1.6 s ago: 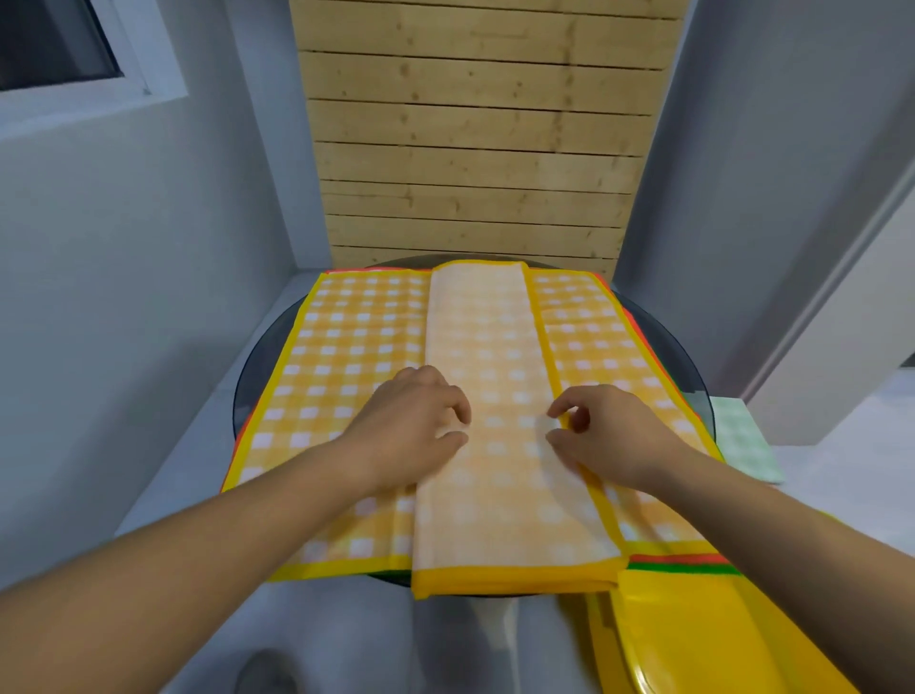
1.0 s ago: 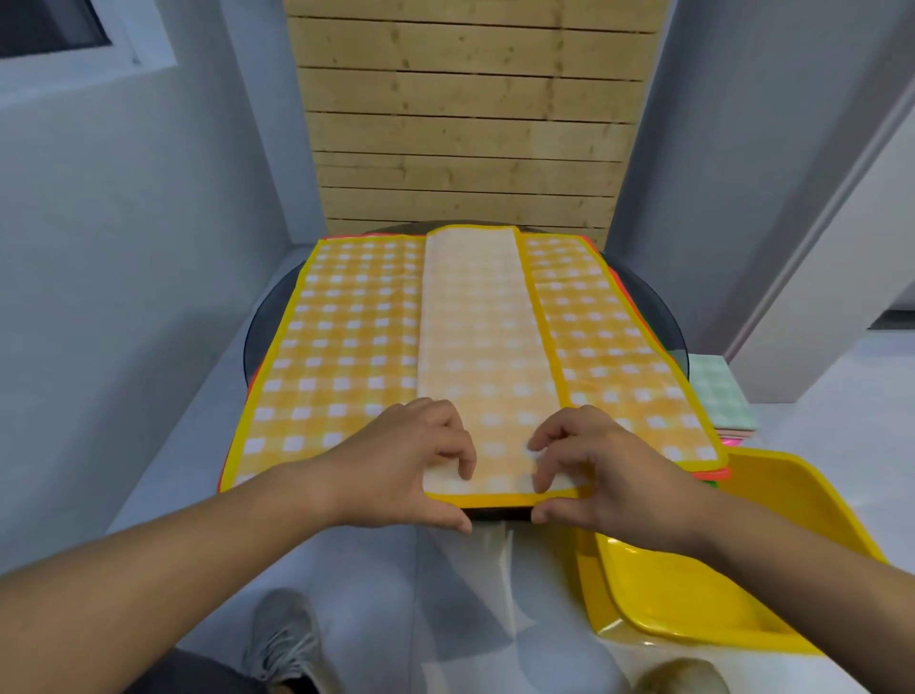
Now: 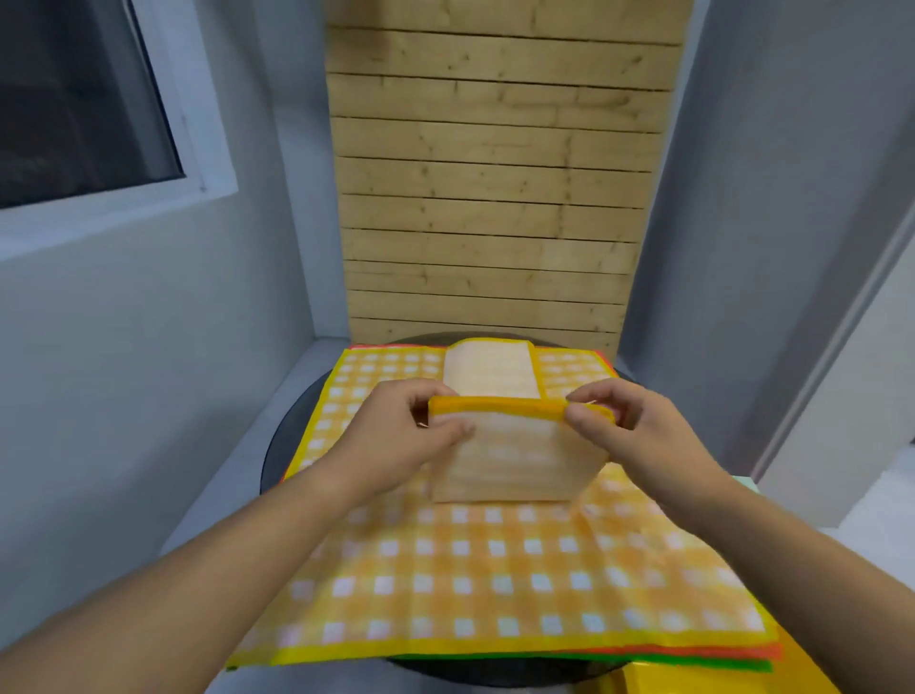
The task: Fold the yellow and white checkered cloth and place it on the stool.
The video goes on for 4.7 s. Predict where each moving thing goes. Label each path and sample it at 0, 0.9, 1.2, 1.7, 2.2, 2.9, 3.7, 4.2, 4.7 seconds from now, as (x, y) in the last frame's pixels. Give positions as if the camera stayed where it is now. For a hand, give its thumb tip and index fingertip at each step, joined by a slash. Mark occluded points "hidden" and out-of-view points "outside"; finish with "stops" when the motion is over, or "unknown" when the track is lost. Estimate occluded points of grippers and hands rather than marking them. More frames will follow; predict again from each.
yellow and white checkered cloth: (505, 436) (495, 423) (495, 425) (495, 428) (492, 437) (492, 436) (489, 473) (495, 450) (489, 463)
left hand: (469, 426)/(464, 428) (458, 463)/(436, 442) (450, 472)/(444, 455) (444, 466)/(450, 459) (468, 498)/(456, 465) (461, 515)/(459, 504) (407, 447)/(419, 460) (434, 460)/(427, 433) (439, 468)/(434, 432)
right hand: (559, 412)/(566, 414) (552, 457)/(544, 457) (556, 455)/(548, 456) (560, 452)/(550, 453) (559, 474)/(550, 472) (551, 514)/(553, 504) (559, 495)/(562, 487) (538, 473)/(530, 451) (532, 484)/(536, 457)

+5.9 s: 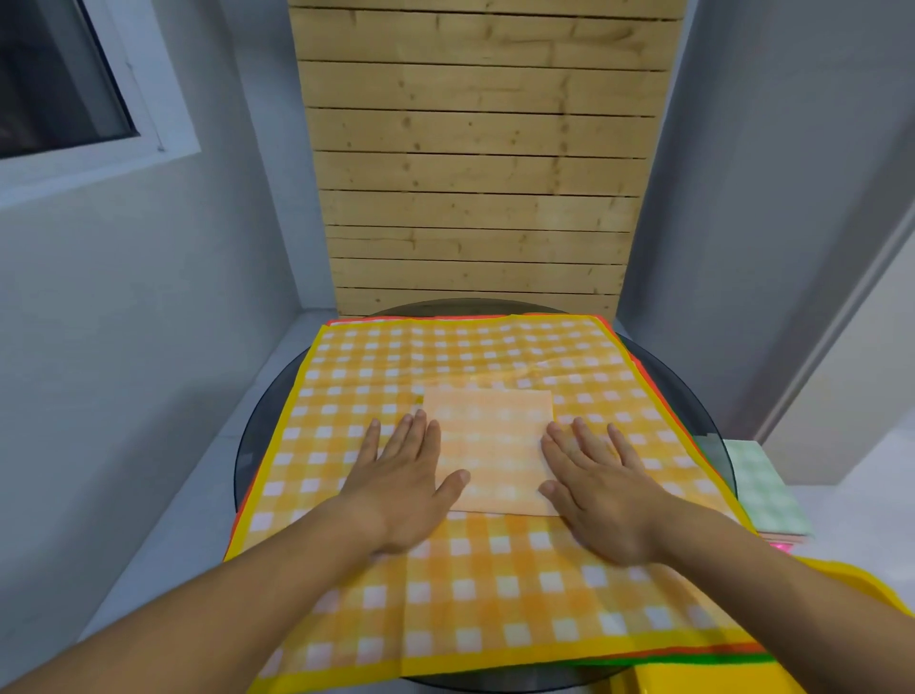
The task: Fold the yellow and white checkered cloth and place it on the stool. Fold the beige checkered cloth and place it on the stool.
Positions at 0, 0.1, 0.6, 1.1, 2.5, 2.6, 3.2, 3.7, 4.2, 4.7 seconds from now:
yellow and white checkered cloth: (490, 449) (490, 449) (489, 445) (495, 447) (803, 483) (777, 476) (740, 481) (738, 481) (761, 478) (761, 478)
left hand: (461, 466)/(434, 417) (460, 463)/(434, 416) (440, 432)/(430, 415) (444, 447)/(434, 428) (799, 501)/(751, 460) (765, 491)/(725, 452) (725, 496)/(686, 458) (730, 497)/(682, 455) (869, 550)/(804, 504) (764, 470)/(735, 430)
right hand: (545, 474)/(544, 429) (557, 464)/(550, 438) (555, 431)/(551, 421) (560, 444)/(545, 431) (861, 485)/(846, 459) (831, 475)/(816, 453) (780, 481)/(767, 471) (767, 483)/(767, 458) (878, 463)/(856, 448) (885, 452)/(852, 453)

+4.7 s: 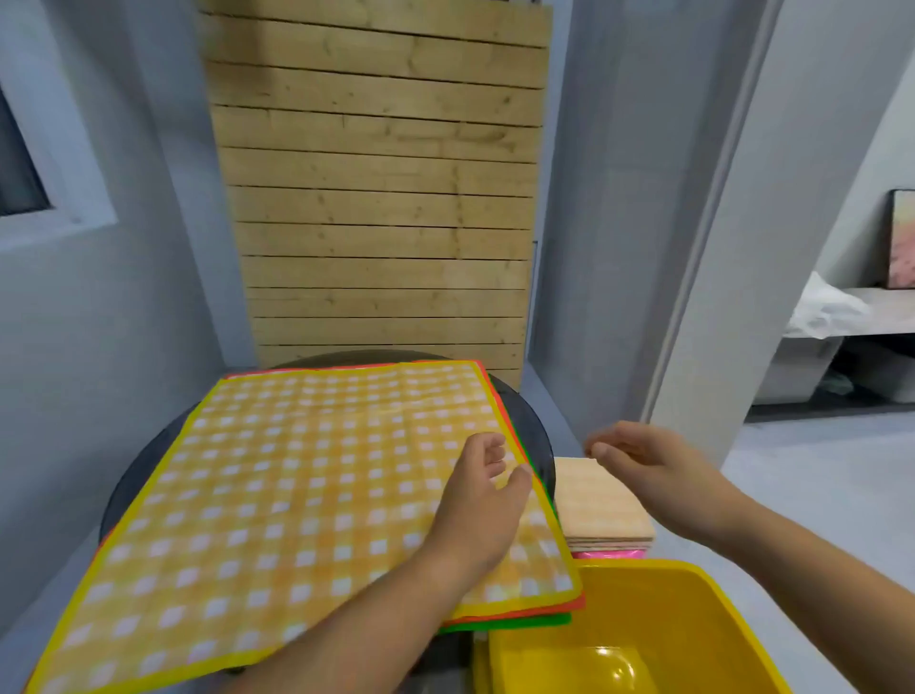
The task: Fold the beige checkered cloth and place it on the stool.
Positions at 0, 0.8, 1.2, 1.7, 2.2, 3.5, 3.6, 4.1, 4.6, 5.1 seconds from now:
yellow and white checkered cloth: (336, 479) (336, 479) (366, 475) (368, 467) (381, 452) (369, 447) (370, 448) (363, 437) (368, 440) (367, 475)
left hand: (525, 465)/(512, 437) (270, 677)/(287, 606) (266, 660)/(276, 611) (261, 622)/(247, 625) (279, 413)/(256, 417) (299, 413)/(299, 417) (298, 412)/(299, 416) (325, 474)/(328, 477) (310, 486)/(313, 492) (305, 539)/(311, 516)
right hand: (593, 442)/(580, 446) (343, 650)/(356, 612) (352, 611)/(348, 621) (352, 612)/(354, 609) (369, 410)/(376, 419) (363, 406)/(369, 409) (341, 443)/(350, 444) (349, 488)/(351, 479) (362, 483)/(361, 490) (344, 531)/(360, 533)

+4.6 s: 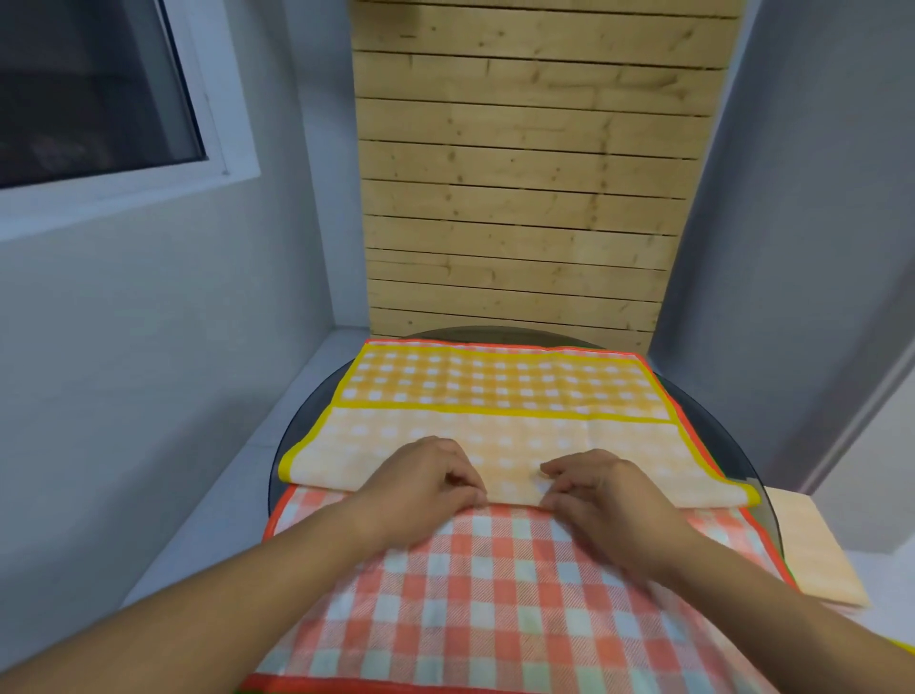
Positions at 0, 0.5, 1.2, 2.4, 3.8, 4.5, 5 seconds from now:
yellow and white checkered cloth: (508, 429) (512, 472) (512, 472) (512, 472) (546, 487) (535, 520) (531, 527)
left hand: (485, 490)/(486, 497) (496, 561)/(490, 528) (426, 552)/(418, 484) (517, 506)/(517, 457) (520, 462)/(516, 391) (516, 614)/(537, 535) (513, 607)/(540, 542)
right hand: (546, 497)/(542, 504) (542, 561)/(553, 562) (514, 571)/(517, 498) (647, 537)/(657, 490) (595, 414)/(599, 424) (590, 617)/(591, 617) (584, 620)/(579, 605)

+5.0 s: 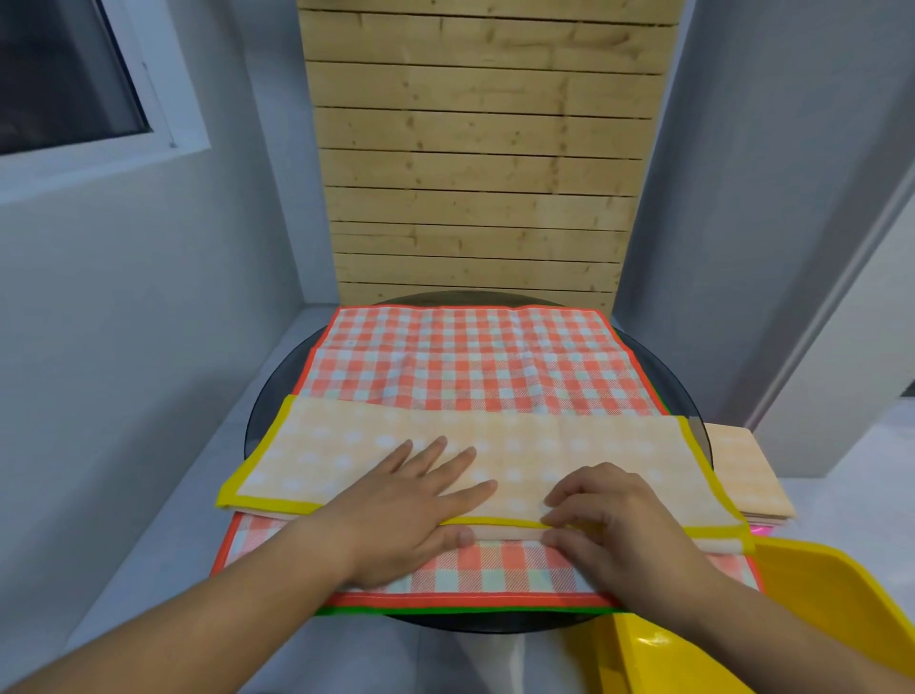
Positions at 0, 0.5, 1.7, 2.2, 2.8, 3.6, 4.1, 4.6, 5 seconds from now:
yellow and white checkered cloth: (493, 465) (483, 436) (484, 488) (481, 468) (481, 468) (478, 473) (475, 445) (475, 417) (469, 415)
left hand: (475, 529)/(499, 475) (468, 456)/(477, 434) (510, 456)/(499, 404) (458, 543)/(461, 466) outside/(428, 634) outside/(421, 670) (428, 553)/(424, 558) (397, 356)/(427, 376) (419, 448)/(408, 424)
right hand: (537, 533)/(534, 523) (558, 445)/(550, 445) (517, 495)/(509, 441) (523, 501)/(514, 450) outside/(558, 655) outside/(571, 674) outside/(545, 585) (534, 468)/(514, 458) (525, 443)/(528, 432)

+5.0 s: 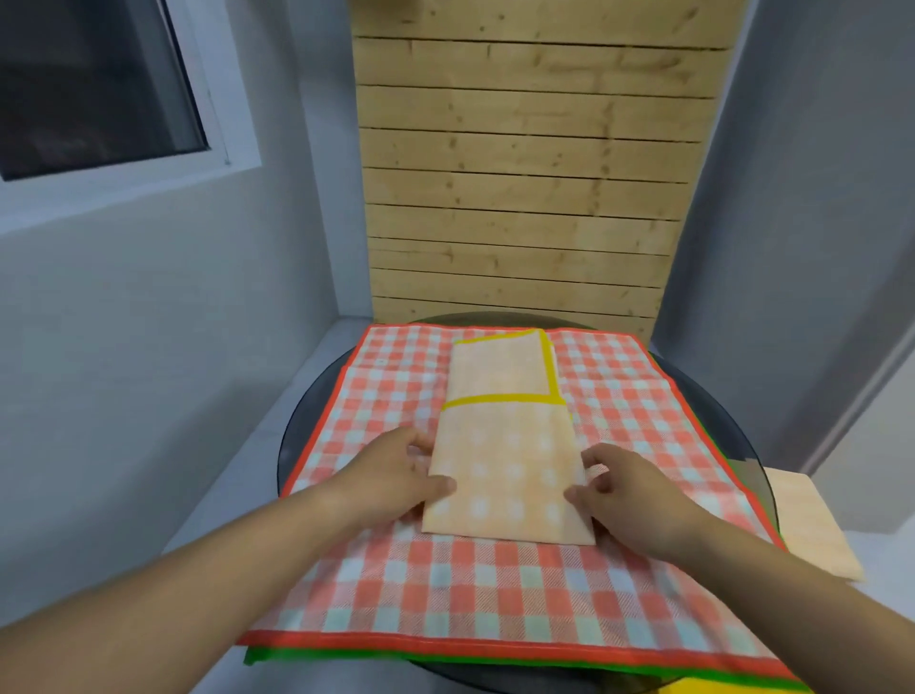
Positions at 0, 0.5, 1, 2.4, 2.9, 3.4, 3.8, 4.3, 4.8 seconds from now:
yellow and white checkered cloth: (505, 444) (504, 444) (505, 441) (503, 430) (517, 450) (513, 458) (526, 453) (510, 441) (509, 455)
left hand: (455, 481)/(444, 453) (479, 489)/(464, 446) (498, 514)/(458, 445) (455, 511)/(457, 500) (440, 463)/(460, 463) (448, 482)/(458, 449) (460, 483)/(470, 485) (455, 476)/(447, 447) (462, 466)/(465, 433)
right hand: (568, 483)/(571, 470) (553, 487)/(553, 473) (520, 518)/(547, 469) (557, 516)/(545, 501) (578, 537)/(556, 473) (588, 516)/(554, 504) (583, 483)/(564, 484) (564, 456)/(567, 448) (553, 487)/(557, 452)

